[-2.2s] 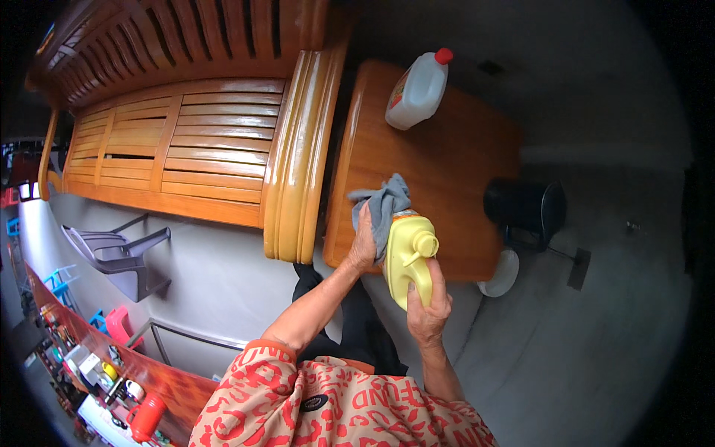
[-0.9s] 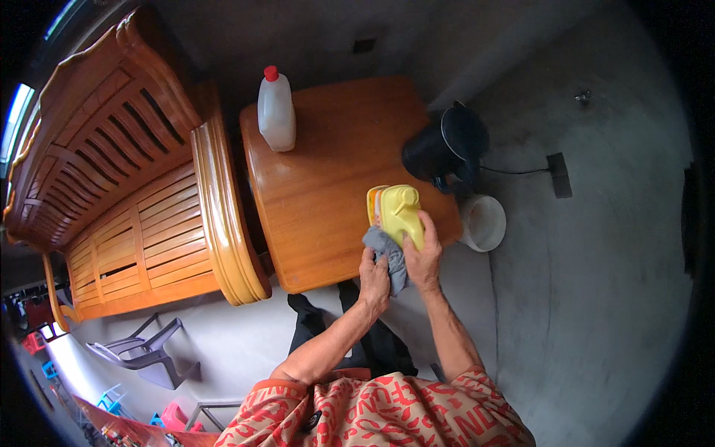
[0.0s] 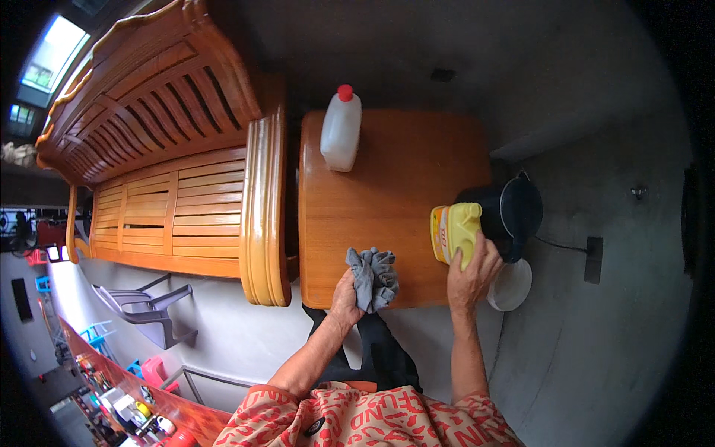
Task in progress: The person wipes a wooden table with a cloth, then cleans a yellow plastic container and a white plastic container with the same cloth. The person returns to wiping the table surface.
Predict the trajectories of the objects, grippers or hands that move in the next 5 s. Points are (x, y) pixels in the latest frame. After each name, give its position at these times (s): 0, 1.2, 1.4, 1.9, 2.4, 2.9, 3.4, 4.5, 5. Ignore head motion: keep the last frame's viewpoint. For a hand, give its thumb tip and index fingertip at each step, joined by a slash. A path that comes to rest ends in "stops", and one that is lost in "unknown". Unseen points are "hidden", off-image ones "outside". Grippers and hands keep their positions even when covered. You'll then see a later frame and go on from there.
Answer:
white plastic jug with red cap: (341, 131) (283, 240) (253, 274) (231, 287) (242, 294) (243, 285) (230, 295) stops
gray cloth: (372, 277) (251, 293) (224, 303) (243, 280) (232, 260) (232, 276) (234, 268) (257, 277) (263, 257)
left hand: (358, 259)/(372, 254) (223, 286)/(244, 265) (208, 299)/(218, 279) (259, 299)/(236, 275) (240, 267)/(232, 247) (256, 300)/(236, 272) (247, 292)/(233, 261) (284, 294)/(251, 273) (272, 269)/(275, 255)
right hand: (458, 247)/(470, 228) (308, 239)/(309, 236) (276, 280)/(278, 275) (244, 296)/(248, 296) (253, 305)/(262, 307) (256, 302)/(265, 302) (244, 306)/(256, 309) (250, 308)/(262, 316) (248, 313)/(261, 313)

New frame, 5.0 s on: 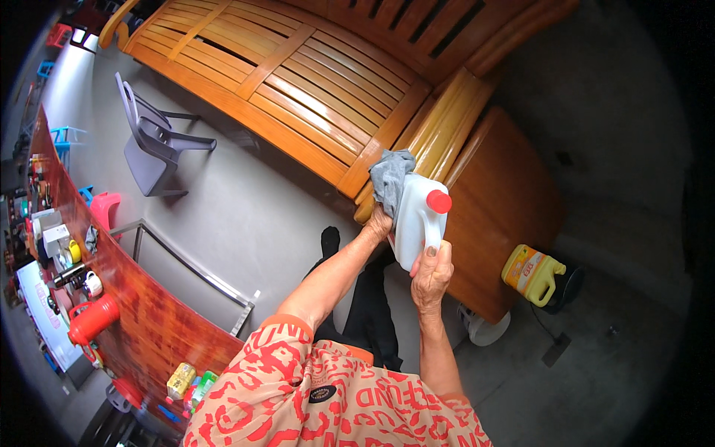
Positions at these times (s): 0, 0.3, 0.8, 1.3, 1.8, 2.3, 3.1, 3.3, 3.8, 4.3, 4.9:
white plastic jug with red cap: (420, 220) (421, 218) (412, 235) (411, 239) (422, 225) (446, 179) (464, 161) (464, 161) (472, 147) (491, 204) (484, 213)
gray cloth: (391, 181) (385, 192) (408, 180) (425, 190) (396, 183) (401, 210) (408, 241) (406, 225) (408, 225) (431, 232) (445, 255)
left hand: (399, 200)/(400, 187) (401, 211)/(404, 204) (412, 217)/(406, 177) (448, 197)/(439, 204) (400, 200)/(399, 188) (416, 234)/(421, 220) (402, 214)/(427, 208) (412, 211)/(424, 198) (419, 201)/(423, 210) (426, 200)/(447, 210) (447, 222)/(464, 229)
right hand: (429, 245)/(423, 249) (433, 244)/(429, 250) (409, 260)/(417, 260) (411, 263)/(417, 260) (426, 251)/(428, 252) (468, 187)/(457, 195) (452, 202)/(459, 184) (450, 194)/(484, 175) (483, 161)/(483, 148) (494, 221)/(502, 214) (467, 260)/(487, 238)

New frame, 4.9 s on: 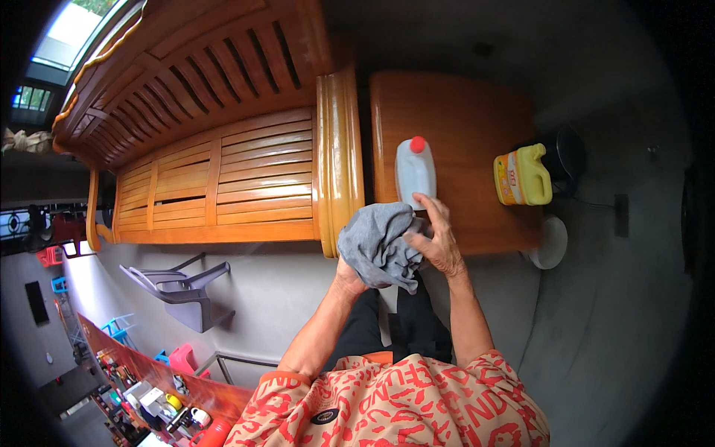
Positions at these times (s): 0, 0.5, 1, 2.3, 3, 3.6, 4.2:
white plastic jug with red cap: (416, 172) (416, 172) (416, 172) (423, 171) (411, 173) (367, 227) (321, 234)
gray cloth: (381, 245) (410, 247) (459, 199) (435, 191) (433, 216) (383, 178) (314, 226)
left hand: (358, 220)/(387, 210) (374, 229)/(397, 224) (415, 222)/(401, 202) (426, 179)/(409, 160) (415, 182)/(395, 162) (366, 254)/(341, 218) (315, 271)/(290, 245)
right hand: (405, 233)/(418, 197) (431, 259)/(431, 244) (465, 188)/(469, 175) (426, 199)/(428, 179) (432, 215)/(429, 199) (387, 194)/(384, 172) (326, 251)/(314, 226)

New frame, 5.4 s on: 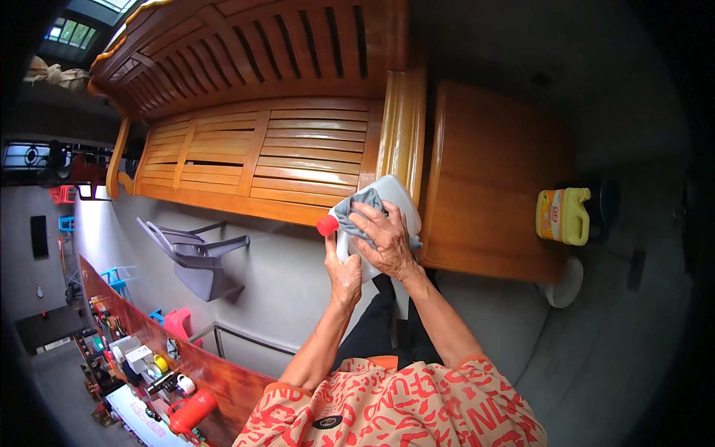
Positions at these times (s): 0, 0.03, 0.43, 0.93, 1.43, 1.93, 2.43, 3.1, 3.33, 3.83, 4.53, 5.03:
white plastic jug with red cap: (372, 225) (372, 226) (373, 231) (376, 220) (387, 236) (383, 228) (384, 237) (393, 242) (393, 245) (392, 242) (392, 242) (387, 244)
gray cloth: (360, 212) (357, 209) (387, 182) (363, 193) (397, 199) (381, 213) (399, 191) (405, 233) (414, 205) (417, 211) (423, 195) (425, 212)
left hand: (356, 258)/(334, 222) (356, 258)/(334, 223) (347, 256)/(332, 227) (370, 234)/(352, 235) (391, 267)/(367, 250) (388, 265)/(365, 256) (390, 260)/(376, 253) (396, 283)/(377, 283) (397, 283)/(378, 284) (396, 278)/(378, 278) (389, 282)/(372, 280) (384, 282)/(367, 287)
right hand: (356, 237)/(354, 216) (354, 232)/(351, 213) (380, 185)/(383, 180) (364, 217)/(359, 198) (398, 203)/(395, 193) (387, 231)/(380, 217) (398, 193)/(393, 186) (409, 247)/(404, 236) (416, 212)/(413, 202) (417, 228)/(414, 215) (420, 193)/(417, 190) (421, 220)/(420, 210)

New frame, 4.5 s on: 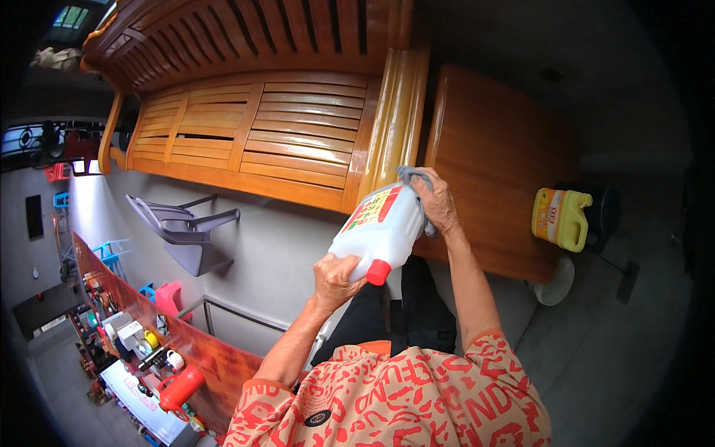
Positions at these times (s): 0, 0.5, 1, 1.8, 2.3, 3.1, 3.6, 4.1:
white plastic jug with red cap: (380, 229) (374, 231) (371, 231) (379, 234) (380, 236) (380, 245) (380, 236) (380, 231)
gray cloth: (416, 181) (417, 198) (396, 202) (395, 211) (378, 185) (402, 202) (376, 175) (411, 199)
left hand: (374, 271)/(356, 267) (369, 270)/(350, 275) (363, 272)/(350, 277) (367, 277)/(355, 283) (366, 276)/(357, 279) (367, 279)/(362, 282) (365, 273)/(360, 275) (368, 274)/(359, 275)
right hand: (413, 178)/(410, 175) (413, 207)/(412, 195) (398, 221)/(394, 205) (401, 233)/(395, 211) (376, 202)/(369, 188) (348, 218)/(353, 212) (370, 174)/(374, 175) (405, 220)/(410, 196)

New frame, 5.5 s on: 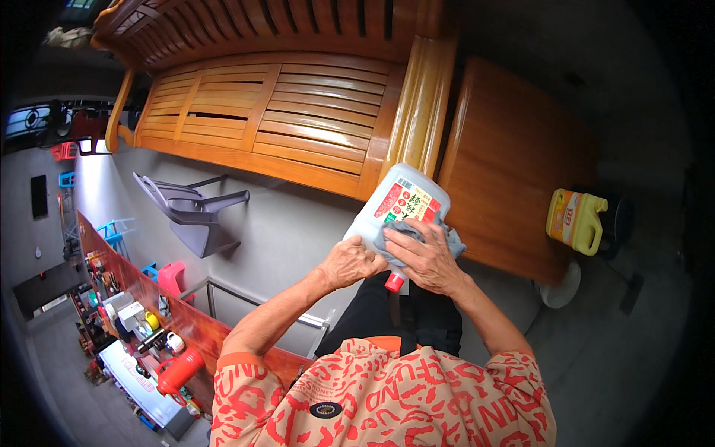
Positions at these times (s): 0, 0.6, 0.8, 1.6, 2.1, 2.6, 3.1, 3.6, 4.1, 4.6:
white plastic jug with red cap: (399, 219) (404, 214) (401, 214) (394, 219) (402, 212) (405, 211) (407, 202) (420, 189) (510, 201) (567, 181)
gray cloth: (411, 237) (395, 218) (401, 223) (445, 221) (442, 205) (430, 227) (447, 195) (391, 272) (449, 275) (499, 280)
left hand: (376, 263)/(371, 263) (380, 263)/(384, 256) (380, 265)/(375, 261) (373, 261)/(362, 262) (389, 254)/(378, 259) (400, 255)/(387, 258) (402, 243)/(391, 236) (426, 225)/(403, 219) (510, 202)/(498, 202) (574, 185)/(562, 190)
right hand: (402, 268)/(390, 246) (365, 243)/(356, 223) (381, 248)/(369, 228) (448, 192)/(436, 189) (440, 212)/(442, 193) (420, 249)/(424, 227) (455, 199)/(439, 182) (427, 220)/(406, 211) (458, 254)/(448, 248) (513, 269)/(512, 262)

